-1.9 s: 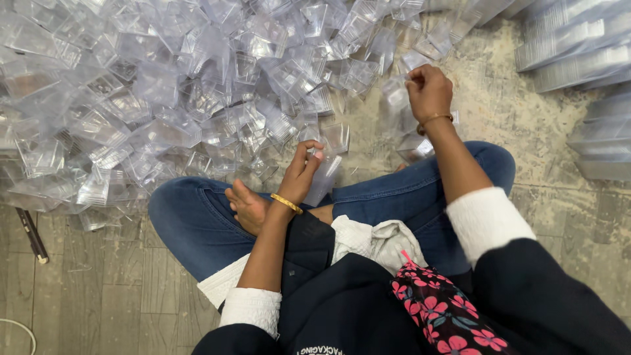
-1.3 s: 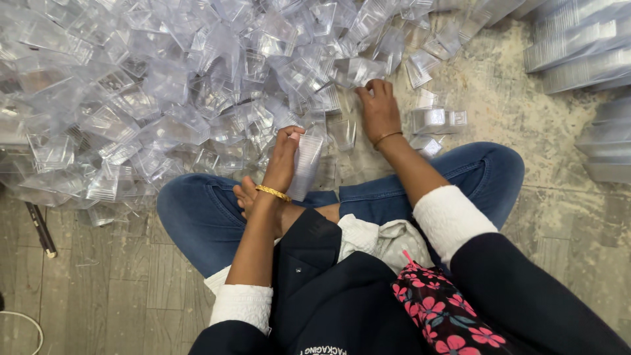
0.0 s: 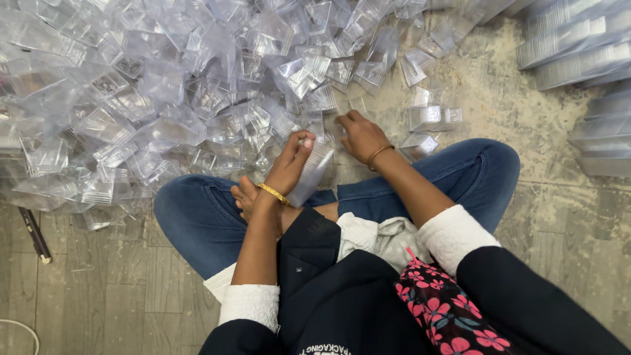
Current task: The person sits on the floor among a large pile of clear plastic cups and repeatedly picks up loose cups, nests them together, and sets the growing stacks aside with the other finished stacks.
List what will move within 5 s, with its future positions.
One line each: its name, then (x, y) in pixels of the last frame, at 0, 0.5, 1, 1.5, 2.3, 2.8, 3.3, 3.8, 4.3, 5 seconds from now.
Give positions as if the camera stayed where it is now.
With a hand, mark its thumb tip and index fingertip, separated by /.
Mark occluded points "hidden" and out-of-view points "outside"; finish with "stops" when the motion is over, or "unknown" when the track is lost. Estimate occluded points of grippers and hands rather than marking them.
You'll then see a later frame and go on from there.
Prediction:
stack of nested clear cups: (312, 171) (307, 163) (313, 153) (293, 131) (314, 122) (317, 141) (339, 146) (332, 123) (317, 113) (312, 112)
clear plastic cup: (340, 130) (315, 130) hidden hidden hidden hidden hidden hidden hidden hidden
left hand: (312, 145)/(314, 138) (297, 136)/(302, 117) (302, 135)/(302, 112) (265, 118)/(266, 91) (282, 108)/(274, 80) (282, 111)/(309, 98) (309, 110)/(334, 107) (342, 139)/(307, 91) (328, 132)/(282, 89) (329, 135)/(279, 83)
right hand: (343, 137)/(337, 123) (318, 126)/(311, 123) (338, 99)/(337, 98) (323, 161)/(311, 126) (318, 178)/(334, 121) (339, 191)/(350, 132) (340, 210)/(344, 121) (361, 183)/(383, 99) (349, 169)/(359, 124) (388, 150)/(401, 116)

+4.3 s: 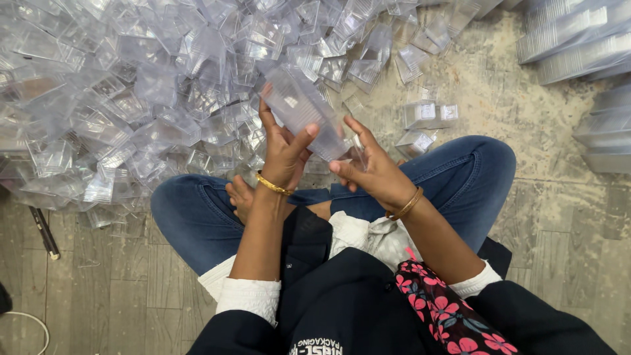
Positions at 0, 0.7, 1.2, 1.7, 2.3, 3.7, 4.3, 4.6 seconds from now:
stack of nested clear cups: (304, 111) (298, 111) (353, 146) (301, 107) (283, 132) (355, 146) (556, 32) (600, 20)
left hand: (313, 130)/(270, 89) (314, 133)/(267, 83) (356, 176)/(327, 90) (316, 130)/(264, 78) (246, 122)/(264, 97) (303, 134)/(316, 123) (300, 146)/(296, 143) (303, 145)/(298, 132)
right hand: (335, 167)/(348, 123) (375, 148)/(390, 113) (367, 115)/(362, 96) (325, 171)/(355, 101) (366, 153)/(368, 133) (362, 167)/(369, 123) (545, 16)/(567, 76) (593, 6)/(596, 46)

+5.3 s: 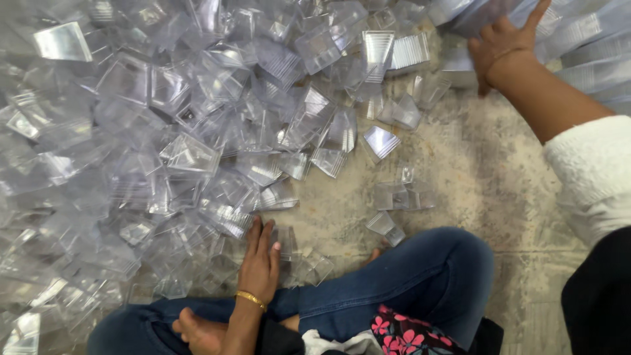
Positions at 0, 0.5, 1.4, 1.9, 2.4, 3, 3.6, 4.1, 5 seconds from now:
tall stack of clear cups: (468, 65) (508, 31) hidden hidden hidden hidden hidden hidden hidden
left hand: (276, 244)/(269, 221) (276, 245)/(271, 224) (271, 249)/(269, 228) (274, 251)/(269, 228) (272, 260)/(267, 236) (276, 259)/(268, 234) (299, 258)/(276, 226) stops
right hand: (477, 85)/(470, 45) (462, 54)/(456, 31) (569, 94)/(565, 54) outside unknown

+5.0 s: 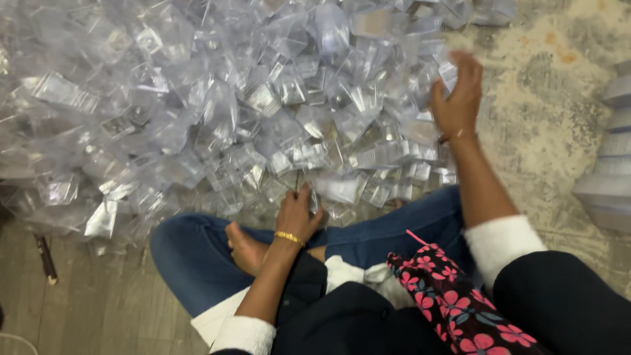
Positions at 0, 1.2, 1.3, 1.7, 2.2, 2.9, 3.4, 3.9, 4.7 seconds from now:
stack of nested clear cups: hidden hidden hidden hidden hidden (312, 189) (305, 185) (313, 190) (342, 207)
short stack of clear cups: (380, 155) (380, 155) (380, 155) (380, 155) (380, 155) (380, 155) (374, 166) (352, 174) hidden
left hand: (324, 210)/(305, 183) (311, 198)/(296, 176) (310, 197)/(295, 175) (307, 195)/(297, 171) (306, 209)/(293, 202) (319, 190)/(316, 171) (298, 178)/(301, 161) (311, 182)/(312, 167) (350, 196)/(349, 179)
right hand: (432, 85)/(451, 55) (324, 217)/(317, 210) (321, 217)/(316, 211) (333, 199)/(336, 196) (351, 186)/(349, 183) (332, 181)/(329, 177) (332, 195)/(329, 163) (356, 200)/(358, 164) (365, 220)/(362, 200)

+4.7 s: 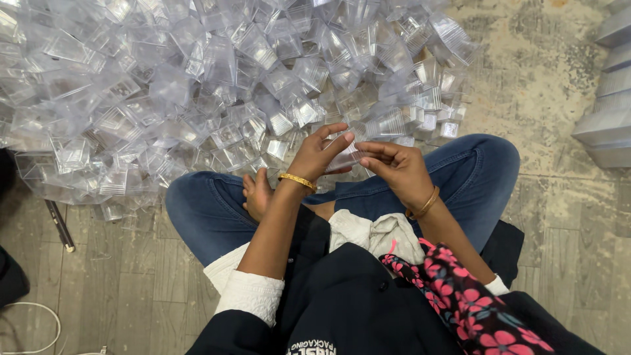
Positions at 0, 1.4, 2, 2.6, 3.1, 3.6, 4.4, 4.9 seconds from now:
stack of nested clear cups: (342, 153) (357, 173) (334, 162) (323, 164) (329, 196) (300, 185) (321, 192) (300, 192)
short stack of clear cups: (390, 123) (390, 123) (390, 123) (415, 104) (342, 179) hidden hidden hidden
left hand: (348, 137)/(347, 128) (359, 164)/(357, 141) (328, 144)/(332, 139) (316, 136)/(322, 138) (333, 174)/(340, 154) (298, 152)/(299, 156) (326, 162)/(324, 149) (298, 158)/(297, 157)
right hand: (365, 162)/(361, 145) (374, 154)/(367, 154) (398, 101)/(420, 53) (409, 125)/(428, 87) (364, 182)/(351, 150) (353, 134)/(345, 128) (349, 151)/(347, 147) (366, 150)/(365, 142)

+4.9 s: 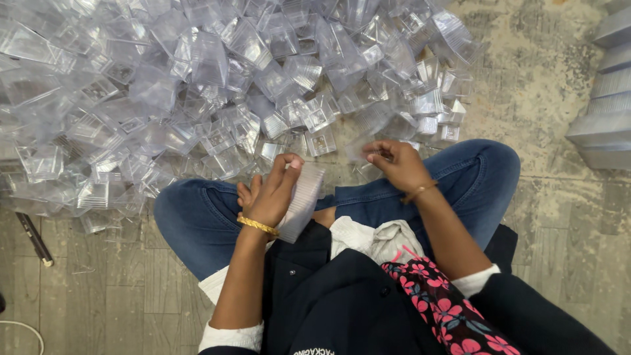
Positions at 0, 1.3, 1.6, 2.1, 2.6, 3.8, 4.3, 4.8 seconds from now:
stack of nested clear cups: (300, 201) (319, 204) (319, 200) (312, 194) (309, 191) (312, 193) (577, 147) (598, 152)
clear plastic cup: (361, 153) (334, 170) (332, 165) hidden hidden hidden hidden hidden
left hand: (298, 167)/(296, 163) (317, 171)/(320, 154) (316, 165)/(318, 150) (294, 156)/(300, 150) (292, 154)/(314, 132) (292, 148)/(324, 147) (315, 135)/(324, 130) (279, 130)/(282, 123)
right hand: (366, 155)/(364, 146) (344, 160)/(343, 164) (343, 154)/(342, 158) (346, 140)/(337, 131) (343, 187)/(339, 132) (333, 229)/(314, 166) (574, 157)/(590, 146) (546, 114)/(565, 108)

